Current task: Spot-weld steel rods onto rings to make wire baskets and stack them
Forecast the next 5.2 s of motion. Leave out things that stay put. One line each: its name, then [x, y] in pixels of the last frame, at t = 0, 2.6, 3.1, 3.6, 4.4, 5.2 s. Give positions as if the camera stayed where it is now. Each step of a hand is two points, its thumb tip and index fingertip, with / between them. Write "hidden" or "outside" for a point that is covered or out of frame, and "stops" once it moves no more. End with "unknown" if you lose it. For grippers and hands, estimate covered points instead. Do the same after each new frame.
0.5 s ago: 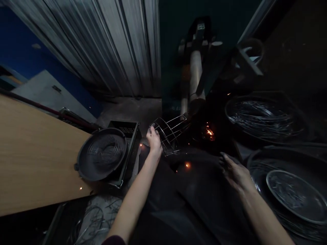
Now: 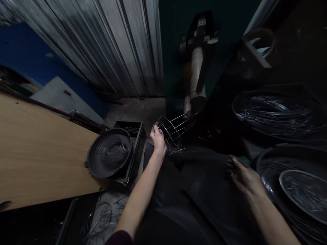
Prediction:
round wire basket frame: hidden hidden [178, 149] [192, 166] [187, 164] [200, 145]
steel wire hoop: hidden hidden hidden hidden [209, 145] [205, 121]
left hand: [156, 124]/[159, 123] [106, 146]/[105, 150] [154, 139]/[155, 149] [206, 163]/[207, 153] [207, 165]/[208, 167] [192, 142]/[183, 122]
right hand: [229, 159]/[234, 159] [292, 190]/[291, 201] unknown

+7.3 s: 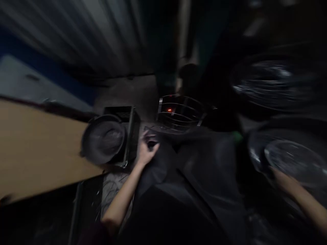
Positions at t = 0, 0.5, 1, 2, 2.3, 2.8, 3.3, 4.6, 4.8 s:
round wire basket frame: [180, 116] [180, 116] [180, 116] [181, 115] [180, 113] [180, 113] [185, 142] [184, 160] [181, 158]
steel wire hoop: hidden hidden hidden hidden hidden hidden [195, 108] [193, 131] [189, 124]
steel wire hoop: hidden hidden hidden [187, 93] [186, 91] [186, 93] [205, 109] [200, 135] [194, 126]
left hand: [159, 146]/[149, 133] [201, 166]/[207, 153] [282, 173]/[279, 156] [169, 110]/[158, 90] [168, 108]/[156, 87] [169, 106]/[158, 87] [184, 154]/[198, 150] [197, 138]/[194, 138] [199, 131]/[194, 131]

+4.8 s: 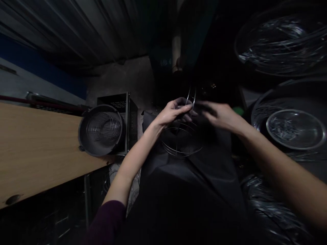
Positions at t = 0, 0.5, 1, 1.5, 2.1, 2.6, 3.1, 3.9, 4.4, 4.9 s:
round wire basket frame: [182, 140] [183, 140] [181, 106] [176, 84] [178, 84] [177, 87] [172, 86] [179, 88] [172, 109] [186, 159]
steel wire hoop: [188, 100] [191, 103] [189, 68] hidden hidden hidden hidden [185, 65] [184, 85] [185, 115]
steel wire hoop: [194, 101] [198, 103] [198, 65] hidden hidden hidden hidden [195, 64] [186, 87] [187, 117]
left hand: [200, 105]/[194, 107] [170, 148]/[175, 136] [174, 110]/[165, 85] [173, 91]/[159, 65] [171, 86]/[157, 55] [168, 84]/[148, 57] [164, 84]/[142, 58] [167, 104]/[157, 67] [178, 99]/[181, 105] [165, 107]/[169, 112]
right hand: [195, 112]/[190, 100] [181, 121]/[186, 119] [180, 70]/[188, 73] [178, 49]/[189, 52] [175, 48]/[186, 49] [183, 37]/[194, 46] [174, 41]/[186, 44] [195, 29]/[200, 38] [200, 111]/[193, 109] [203, 107]/[197, 104]

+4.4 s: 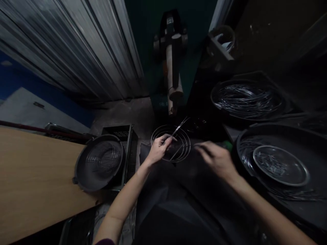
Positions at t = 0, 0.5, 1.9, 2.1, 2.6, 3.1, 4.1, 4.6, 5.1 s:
round wire basket frame: [171, 144] [187, 194] [189, 179] [185, 181] [186, 177] [183, 177] [171, 156] [168, 146] [166, 147]
steel wire hoop: [179, 127] [182, 149] [179, 129] [177, 129] [179, 127] [179, 130] [184, 129] [170, 124] [180, 131]
steel wire hoop: [180, 129] [183, 150] [181, 130] [179, 131] [181, 129] [181, 131] [184, 132] [176, 127] [183, 136]
left hand: [175, 137]/[178, 140] [166, 141]/[169, 145] [164, 118]/[168, 116] [166, 118]/[166, 118] [166, 117]/[166, 117] [166, 119]/[166, 119] [148, 144]/[153, 142] [150, 136]/[155, 141] [145, 140]/[150, 144]
right hand: [192, 146]/[187, 144] [195, 142]/[191, 139] [187, 117]/[182, 114] [184, 117]/[182, 115] [183, 116]/[184, 116] [196, 125]/[195, 130] [222, 140]/[214, 140] [263, 159]/[267, 159] [269, 144]/[272, 149]

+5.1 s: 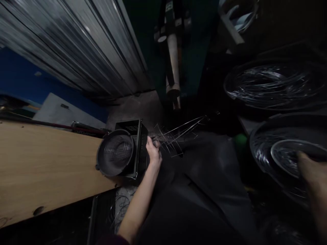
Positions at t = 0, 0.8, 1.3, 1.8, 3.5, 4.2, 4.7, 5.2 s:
round wire basket frame: [169, 142] [158, 129] [157, 129] [159, 129] [172, 142] [162, 133] [157, 131] [155, 130]
steel wire hoop: [183, 126] [174, 115] [173, 114] [173, 113] [183, 123] [180, 119] [175, 115] [172, 114]
steel wire hoop: [186, 131] [177, 120] [176, 118] [176, 118] [185, 126] [182, 123] [178, 119] [175, 119]
short steel rod: hidden hidden hidden hidden hidden hidden [188, 119] [177, 114]
left hand: [148, 135]/[154, 138] [145, 126]/[150, 127] [145, 124]/[150, 126] [145, 123]/[150, 124] [153, 132]/[158, 134] [149, 128]/[154, 126] [145, 126]/[149, 124] [144, 124]/[149, 123]
right hand: [289, 137]/[296, 142] [180, 116]/[185, 118] [178, 115]/[183, 118] [177, 112]/[181, 114] [184, 154]/[180, 153] [285, 148]/[307, 164] [189, 120]/[192, 121] [177, 114]/[180, 115]

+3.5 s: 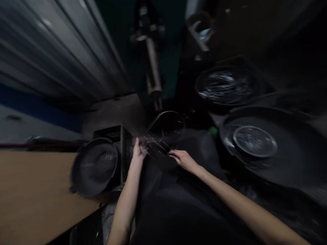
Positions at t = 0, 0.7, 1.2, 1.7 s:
round wire basket frame: [158, 144] [147, 137] [142, 135] [140, 134]
steel wire hoop: [167, 125] [163, 121] [159, 117] [156, 116]
steel wire hoop: [169, 127] [166, 124] [162, 121] [159, 120]
short steel rod: hidden hidden [172, 120] [161, 116]
left hand: [138, 137]/[144, 138] [134, 133]/[138, 131] [129, 131]/[133, 129] [127, 129]/[133, 128]
right hand: [171, 154]/[167, 154] [243, 136]/[258, 145] [173, 120]/[175, 122] [160, 116]/[164, 117]

